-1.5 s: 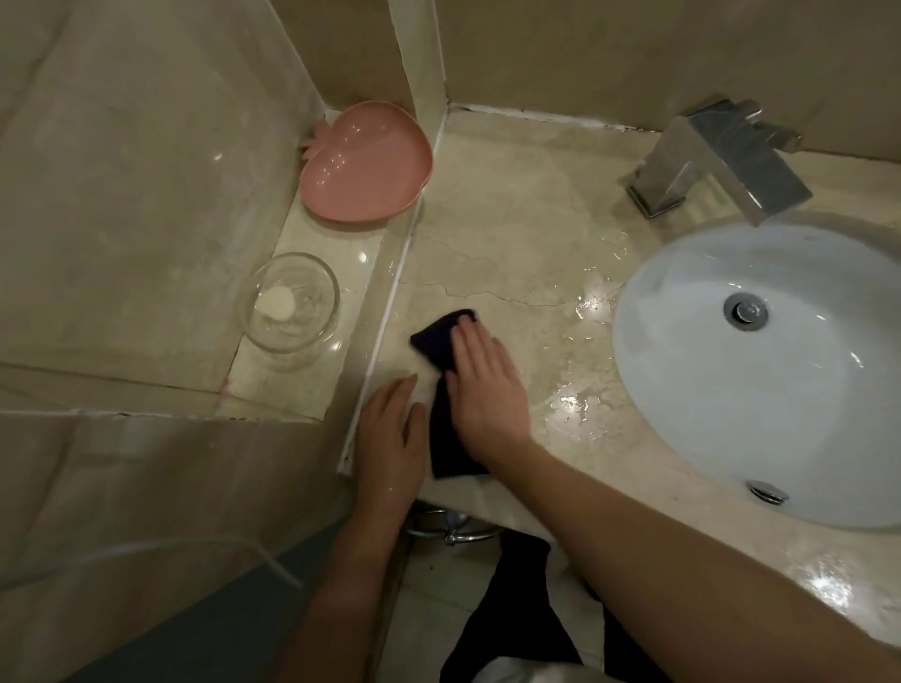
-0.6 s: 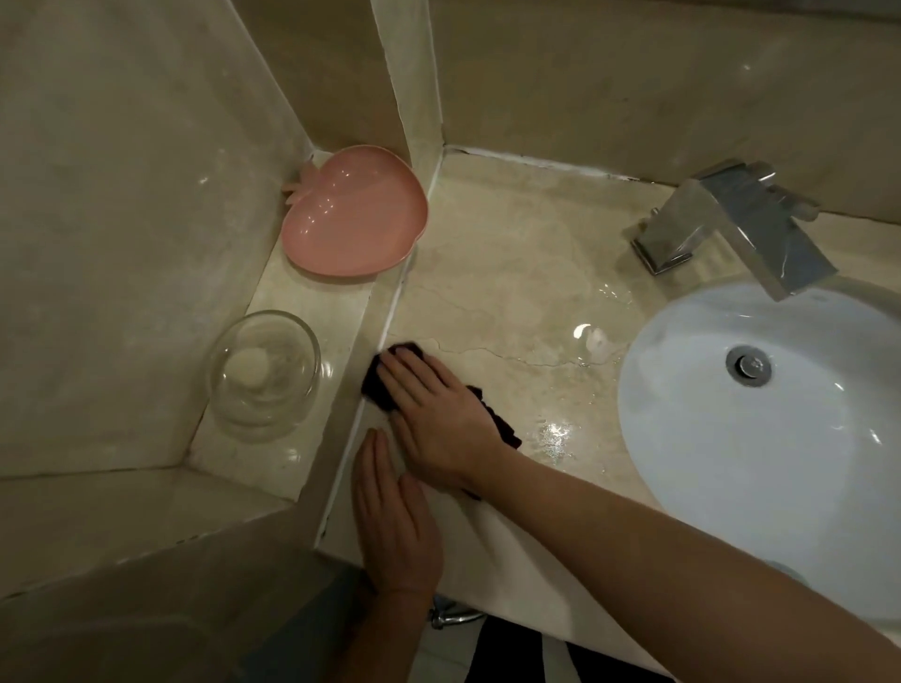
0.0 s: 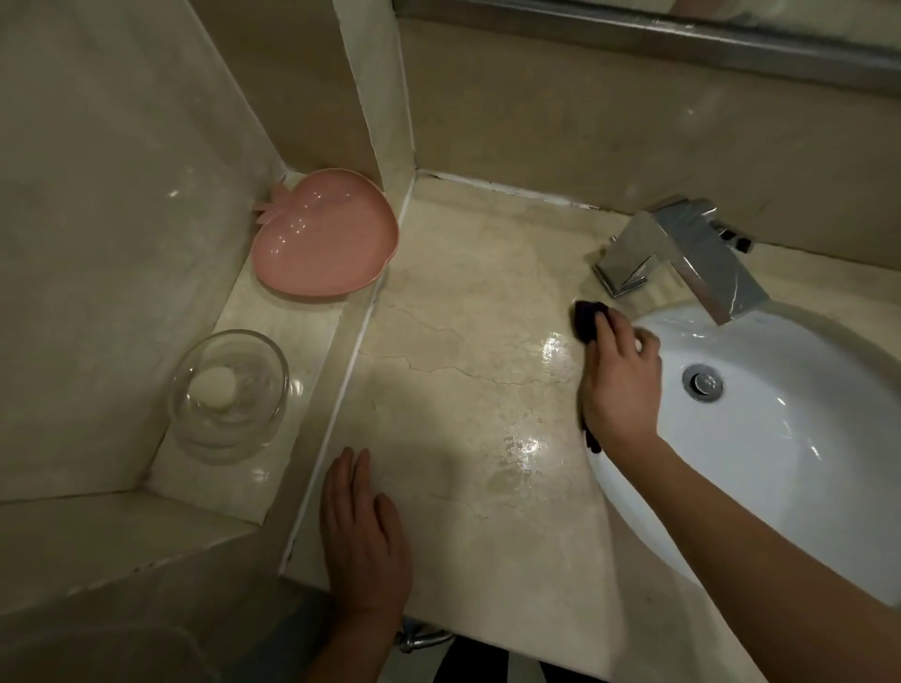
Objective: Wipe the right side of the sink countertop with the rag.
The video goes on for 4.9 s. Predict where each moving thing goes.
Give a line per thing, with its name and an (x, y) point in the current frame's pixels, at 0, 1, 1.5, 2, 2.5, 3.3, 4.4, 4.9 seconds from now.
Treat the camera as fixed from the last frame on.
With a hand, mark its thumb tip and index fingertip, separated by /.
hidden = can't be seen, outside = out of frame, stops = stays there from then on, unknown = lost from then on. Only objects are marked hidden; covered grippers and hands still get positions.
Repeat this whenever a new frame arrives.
dark navy rag: (591, 352) (433, 302) (503, 275) (590, 419) (408, 437) (371, 481) (366, 379) (398, 284)
left hand: (377, 494)/(364, 456) (427, 378)/(415, 349) (428, 381)/(417, 348) (425, 383)/(417, 352) (348, 471)/(344, 440) (312, 546)/(314, 504) (377, 435)/(376, 416) (403, 371)/(387, 340)
right hand: (597, 348)/(602, 319) (409, 297)/(409, 263) (494, 273)/(525, 246) (608, 398)/(599, 399) (367, 475)/(361, 432) (362, 500)/(362, 456) (365, 401)/(352, 368) (394, 284)/(386, 258)

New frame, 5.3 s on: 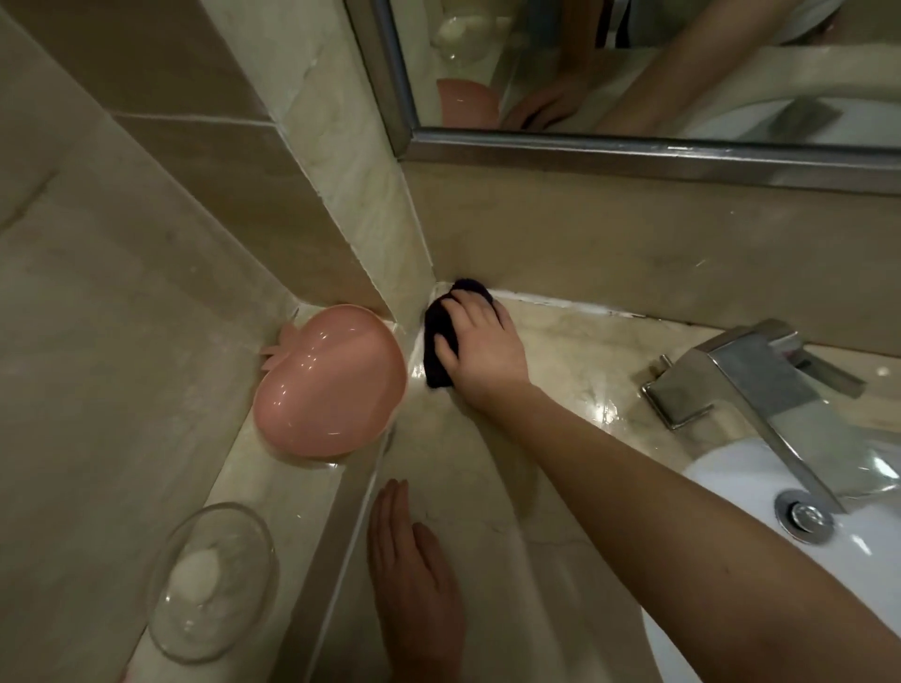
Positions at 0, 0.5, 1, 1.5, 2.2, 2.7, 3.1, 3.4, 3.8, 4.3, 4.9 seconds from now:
dark navy rag: (450, 330) (591, 442) (517, 563) (583, 546) outside outside outside outside outside outside outside
left hand: (413, 525)/(402, 482) (418, 527)/(405, 485) (417, 536)/(416, 491) (419, 672)/(423, 617) outside outside outside outside outside outside outside
right hand: (443, 335)/(448, 303) (590, 451)/(597, 420) (507, 559)/(512, 516) (582, 566)/(580, 520) outside/(346, 676) outside outside outside outside outside outside

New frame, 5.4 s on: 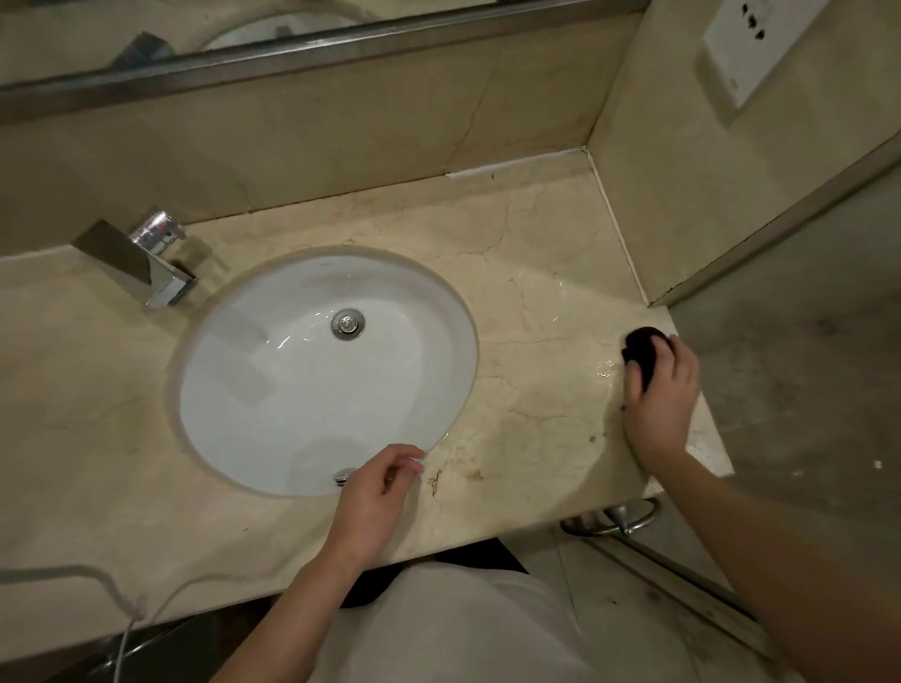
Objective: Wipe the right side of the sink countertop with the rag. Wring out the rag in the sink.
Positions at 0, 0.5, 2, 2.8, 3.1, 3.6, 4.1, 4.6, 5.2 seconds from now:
dark navy rag: (643, 353) (454, 366) (562, 163) (442, 191) (342, 267) (339, 212) (210, 279) (247, 381) (255, 408)
left hand: (407, 467)/(422, 457) (386, 457)/(403, 451) (476, 340)/(472, 319) (475, 338)/(477, 320) (477, 337)/(480, 319) (377, 367)/(383, 352) (270, 413)/(278, 395) (247, 371)/(271, 364) (247, 392)/(267, 408)
right hand: (635, 367)/(653, 347) (458, 360)/(459, 341) (551, 174)/(561, 154) (443, 200)/(437, 179) (346, 264)/(329, 257) (345, 217)/(338, 200) (229, 305)/(204, 294) (247, 363)/(237, 344) (245, 397)/(272, 384)

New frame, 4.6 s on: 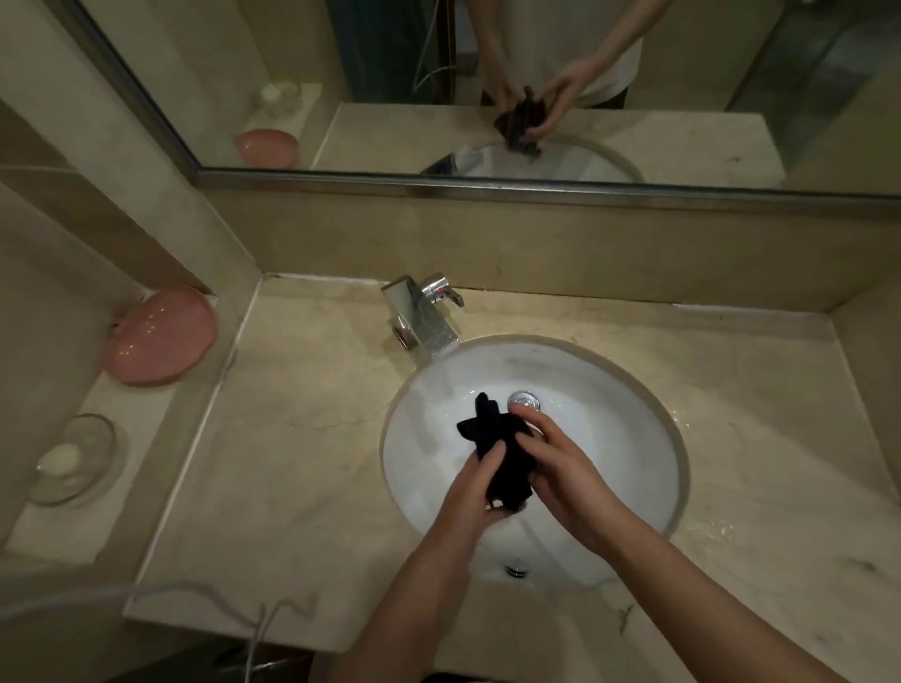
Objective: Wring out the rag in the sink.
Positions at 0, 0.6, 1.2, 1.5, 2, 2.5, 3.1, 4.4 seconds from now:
dark navy rag: (501, 451) (543, 490) (558, 435) (560, 449) (543, 456) (520, 479) (535, 502) (570, 541)
left hand: (508, 443)/(515, 439) (545, 474)/(536, 489) (602, 507)/(569, 409) (589, 464)/(579, 434) (593, 467)/(573, 435) (579, 498)/(566, 479) (555, 507)/(536, 505) (629, 589)/(613, 580)
right hand: (515, 437)/(503, 415) (549, 480)/(563, 472) (566, 428)/(548, 411) (576, 458)/(557, 429) (572, 469)/(568, 464) (610, 464)/(565, 428) (559, 449)/(544, 434) (561, 457)/(541, 449)

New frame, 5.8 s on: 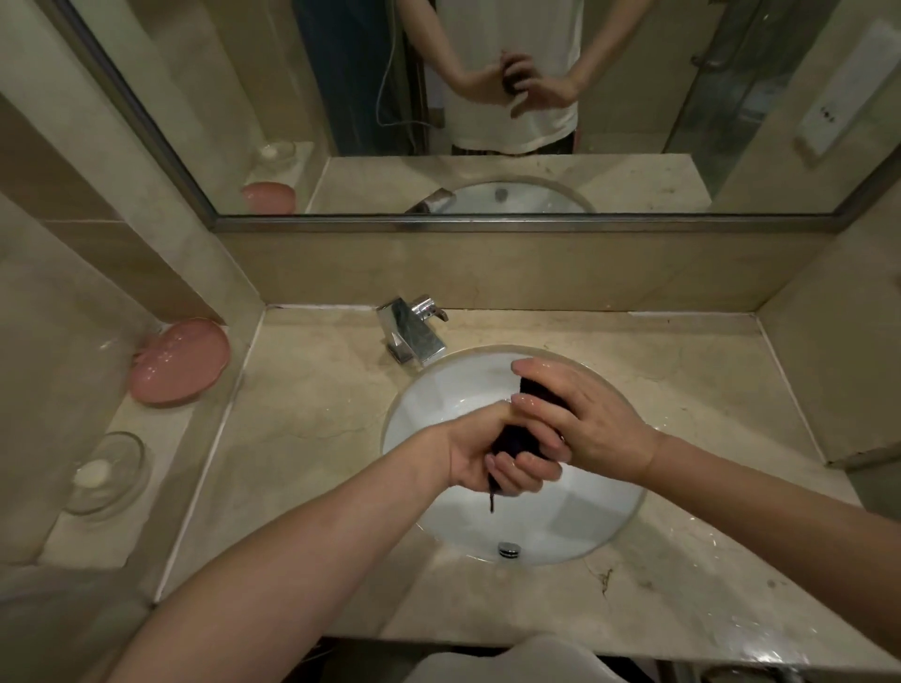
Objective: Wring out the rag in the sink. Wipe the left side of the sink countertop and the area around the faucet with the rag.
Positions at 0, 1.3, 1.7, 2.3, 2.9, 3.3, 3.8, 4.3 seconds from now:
dark navy rag: (524, 434) hidden (513, 426) (453, 515) (341, 473) (318, 463) (258, 517) (283, 511)
left hand: (569, 458)/(540, 449) (516, 448)/(499, 449) (519, 447)/(502, 450) (439, 455)/(436, 495) (330, 459)/(333, 455) (292, 449)/(312, 438) (310, 466)/(310, 430) (260, 493)/(269, 459)
right hand: (523, 414)/(512, 387) (516, 427)/(517, 432) (531, 423)/(522, 423) (467, 500)/(478, 503) (355, 467)/(356, 457) (336, 429)/(333, 428) (289, 487)/(283, 457) (325, 470)/(326, 467)

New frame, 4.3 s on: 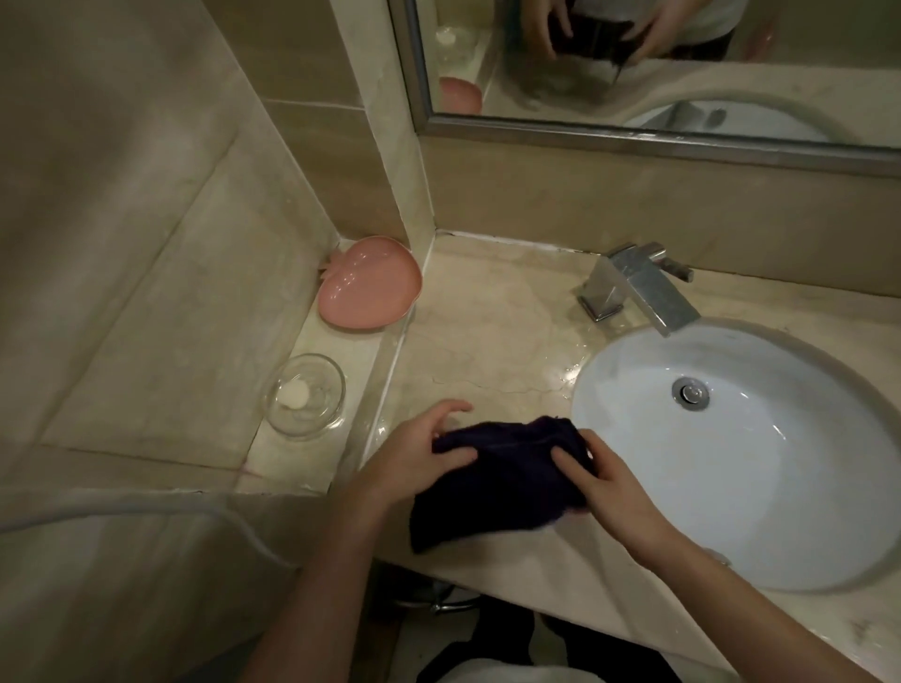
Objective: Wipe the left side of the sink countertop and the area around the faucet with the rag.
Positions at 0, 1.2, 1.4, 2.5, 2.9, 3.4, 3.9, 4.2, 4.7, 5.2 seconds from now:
dark navy rag: (500, 479) (488, 367) (483, 341) (516, 296) (479, 290) (471, 282) (461, 345) (471, 321) (555, 313) (530, 425)
left hand: (472, 452)/(476, 414) (471, 341)/(460, 312) (468, 318)/(457, 293) (430, 402)/(416, 378) stops
right hand: (555, 445)/(547, 439) (492, 363)/(494, 331) (491, 332)/(496, 305) (487, 280)/(500, 252) (442, 272)/(460, 246) (438, 266)/(441, 239) (426, 352)/(415, 323) (419, 322)/(428, 287) (524, 296)/(534, 270) (504, 408)/(516, 372)

